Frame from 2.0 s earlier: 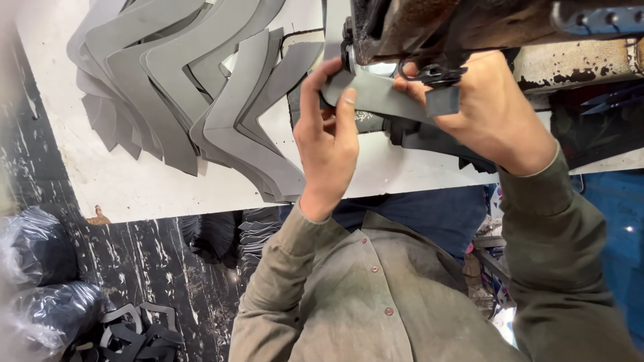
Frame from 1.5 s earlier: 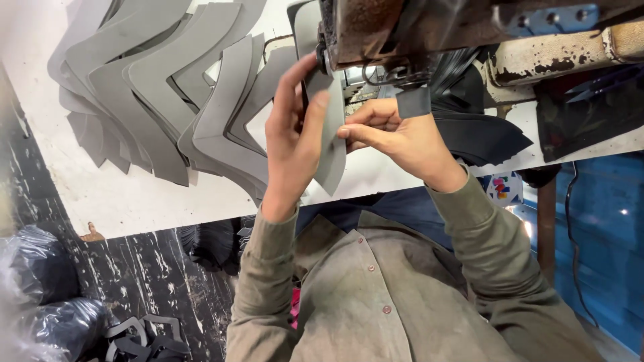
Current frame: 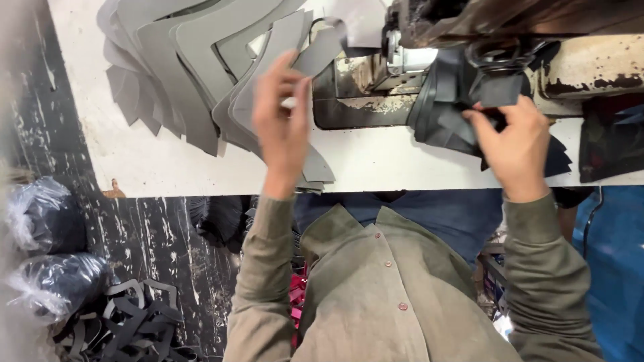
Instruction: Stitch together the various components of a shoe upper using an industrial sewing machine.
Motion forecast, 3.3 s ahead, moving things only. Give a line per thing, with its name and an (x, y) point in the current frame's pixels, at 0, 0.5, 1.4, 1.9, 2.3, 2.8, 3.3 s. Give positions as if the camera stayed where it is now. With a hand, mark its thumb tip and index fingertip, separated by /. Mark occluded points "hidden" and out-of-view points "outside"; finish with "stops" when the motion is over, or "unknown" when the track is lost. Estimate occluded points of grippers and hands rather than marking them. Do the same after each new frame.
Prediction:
grey V-shaped shoe upper piece: (245, 109) (231, 111) (358, 165) (349, 167) (360, 160) (368, 114) (391, 85)
black curved lining piece: (451, 116) (432, 99) (350, 111) (348, 75) (350, 80) (356, 135) (386, 110)
left hand: (307, 83)/(293, 54) (226, 130)/(231, 127) (368, 112)/(375, 77) (368, 70)/(370, 53) (380, 80)/(371, 48) (385, 129)/(364, 92) (367, 54)/(366, 27)
right hand: (471, 115)/(480, 107) (434, 125)/(430, 121) (361, 192)/(357, 189) (360, 177)/(357, 174) (378, 159)/(375, 157) (402, 102)/(399, 95) (411, 97)/(411, 93)

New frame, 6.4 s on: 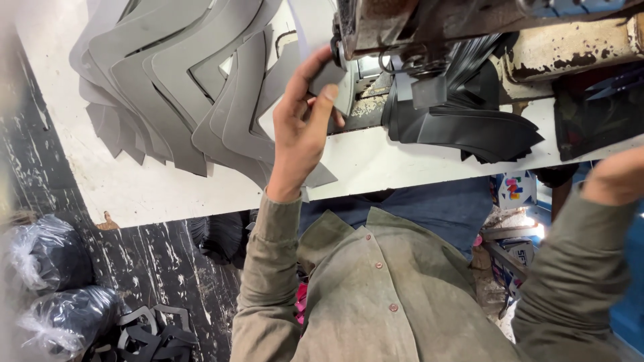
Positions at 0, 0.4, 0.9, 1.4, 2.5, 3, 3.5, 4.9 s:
grey V-shaped shoe upper piece: (328, 65) (309, 36) (311, 40) (311, 40) (311, 40) (311, 40) hidden hidden
grey V-shaped shoe upper piece: (236, 136) (236, 136) (236, 143) (265, 188) (324, 177) (318, 185) (323, 174) (341, 90)
black curved lining piece: (428, 123) (416, 114) (395, 122) (357, 129) (306, 124) (301, 111) (303, 102) (314, 110)
left hand: (334, 91)/(329, 51) (326, 64)/(315, 39) (247, 143)/(214, 134) (244, 177)/(250, 165) (334, 122)/(330, 91) (325, 105)/(328, 79) (339, 102)/(324, 59) (340, 100)/(320, 69)
right hand: (616, 139)/(617, 121) (416, 124)/(445, 105) (411, 135)/(417, 139) (344, 159)/(346, 154) (335, 193)/(330, 190) (333, 194)/(331, 192) (340, 178)/(339, 176) (378, 90)/(390, 78)

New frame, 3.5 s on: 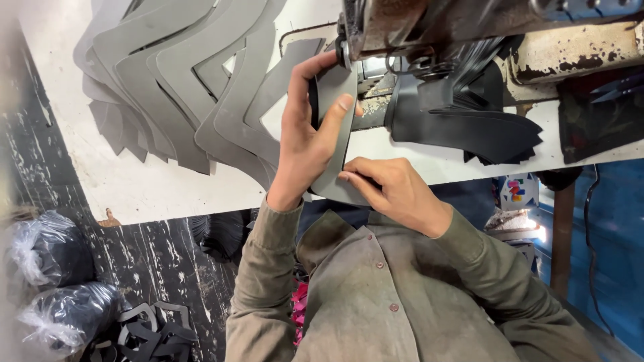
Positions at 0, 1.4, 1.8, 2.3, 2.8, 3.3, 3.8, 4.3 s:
grey V-shaped shoe upper piece: (331, 173) (351, 89) (352, 94) (336, 80) (328, 34) (321, 33) (321, 33) hidden
black curved lining piece: (313, 101) (325, 109) (332, 129) (339, 150) hidden hidden hidden hidden
grey V-shaped shoe upper piece: (213, 136) (213, 136) (213, 136) (213, 136) (213, 136) (213, 136) (234, 130) (307, 159)
black curved lining piece: (423, 123) hidden hidden hidden hidden (414, 115) (397, 115) (340, 165)
left hand: (348, 100)/(334, 58) (349, 99)/(329, 68) (334, 67)/(331, 44) (335, 117)/(334, 87) (341, 68)/(336, 52) (310, 71)/(298, 37) (226, 123)/(212, 116) (306, 162)/(310, 150)
right hand: (347, 178)/(347, 175) (389, 89)/(401, 77) (365, 124)/(365, 124) (362, 115)/(356, 118) (365, 93)/(357, 90) (421, 122)/(452, 110) (408, 135)/(405, 127) (332, 172)/(327, 164)

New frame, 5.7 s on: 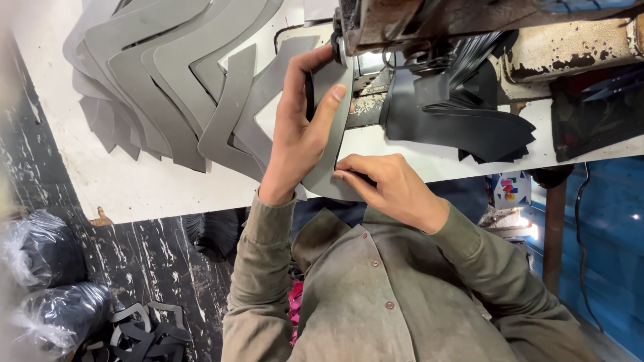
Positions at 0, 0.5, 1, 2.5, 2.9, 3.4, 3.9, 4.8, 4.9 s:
grey V-shaped shoe upper piece: (324, 171) (328, 171) (337, 134) (326, 85) (322, 53) (320, 18) (323, 24) (323, 24) hidden
black curved lining piece: (310, 99) (312, 87) (325, 157) (337, 138) hidden hidden hidden hidden hidden
grey V-shaped shoe upper piece: (214, 143) (214, 143) (214, 143) (214, 143) (214, 143) (214, 143) (209, 143) (278, 187) (281, 180)
black curved lining piece: (418, 121) (418, 121) hidden hidden hidden hidden (414, 109) (335, 131) (328, 135)
left hand: (339, 90)/(329, 52) (341, 77)/(333, 52) (350, 141)/(331, 104) (327, 100)/(321, 64) (331, 70)/(326, 49) (325, 33)/(312, 6) (223, 146)/(187, 130) (265, 173)/(272, 168) (268, 174)/(275, 166)
right hand: (343, 177)/(339, 173) (351, 169)/(348, 165) (365, 125)/(365, 115) (354, 99)/(349, 99) (361, 90)/(353, 86) (400, 80)/(407, 61) (427, 95)/(431, 100) (339, 145)/(337, 145) (328, 159)/(324, 159)

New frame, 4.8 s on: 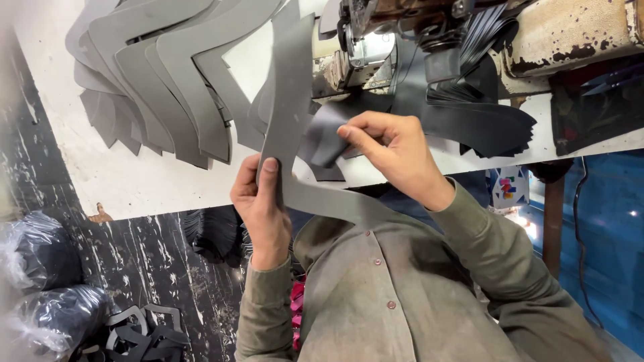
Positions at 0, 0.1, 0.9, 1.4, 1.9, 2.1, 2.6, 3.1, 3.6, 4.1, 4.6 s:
grey V-shaped shoe upper piece: (285, 176) (288, 168) (328, 232) (329, 251) (316, 209) (315, 183) (330, 222) (341, 190) (332, 190) (336, 186) (339, 182)
black curved lining piece: (342, 121) (335, 124) (334, 225) (398, 194) hidden hidden hidden hidden hidden hidden hidden
black curved lining piece: hidden hidden (415, 121) (415, 121) (387, 151) (337, 177) (320, 221) (327, 132) (319, 111) (321, 109) (319, 95)
left hand: (271, 163)/(278, 158) (274, 164)/(281, 156) (302, 210)/(343, 191) (321, 255)/(338, 236) (322, 211)/(320, 204) (318, 170)/(314, 168) (310, 160)/(334, 152) (349, 125)/(349, 87) (344, 105)/(344, 76) (346, 103)/(347, 74) (355, 95)/(340, 61)
right hand: (346, 135)/(343, 135) (334, 149)/(331, 149) (353, 237)/(352, 234) (429, 192)/(429, 192) (390, 183)/(388, 178) (338, 204)/(336, 197) (358, 214)/(355, 207) (352, 199)/(347, 194) (343, 196)/(342, 193) (346, 196)/(343, 191) (355, 183)/(350, 177)

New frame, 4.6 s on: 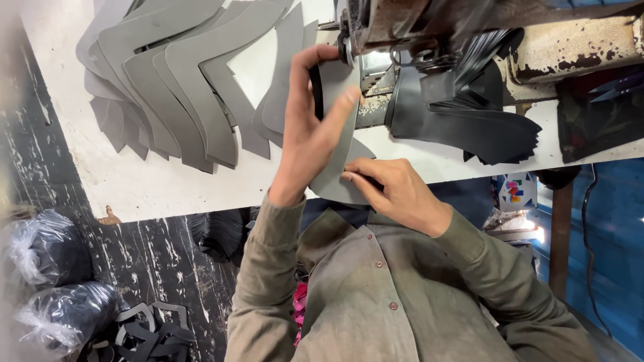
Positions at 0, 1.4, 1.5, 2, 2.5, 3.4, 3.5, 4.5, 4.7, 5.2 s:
grey V-shaped shoe upper piece: (332, 176) (358, 86) (360, 88) (344, 97) (331, 82) (312, 7) outside hidden hidden hidden
black curved lining piece: (316, 93) (327, 104) (363, 115) (349, 128) (336, 140) (326, 48) (261, 19) hidden hidden hidden
grey V-shaped shoe upper piece: (276, 119) (276, 119) (276, 119) (276, 119) (276, 119) (276, 119) (277, 121) (293, 145) (314, 165) (337, 181)
black curved lining piece: (423, 123) hidden hidden hidden hidden (422, 108) (422, 103) (340, 136) (329, 179) (323, 127)
left hand: (350, 91)/(335, 58) (345, 89)/(332, 61) (338, 75)/(331, 54) (338, 80)/(332, 50) (333, 106)/(327, 71) (299, 22)/outside (277, 33)/(182, 7) (282, 170)/(283, 166) (303, 153)/(313, 141) (340, 125)/(340, 87)
right hand: (352, 179)/(347, 173) (392, 81)/(401, 73) (386, 84)/(396, 77) (365, 118)/(358, 118) (361, 103)/(352, 107) (412, 114)/(446, 98) (422, 109)/(450, 99) (333, 171)/(333, 160) (338, 184)/(336, 179) (349, 202)/(343, 195)

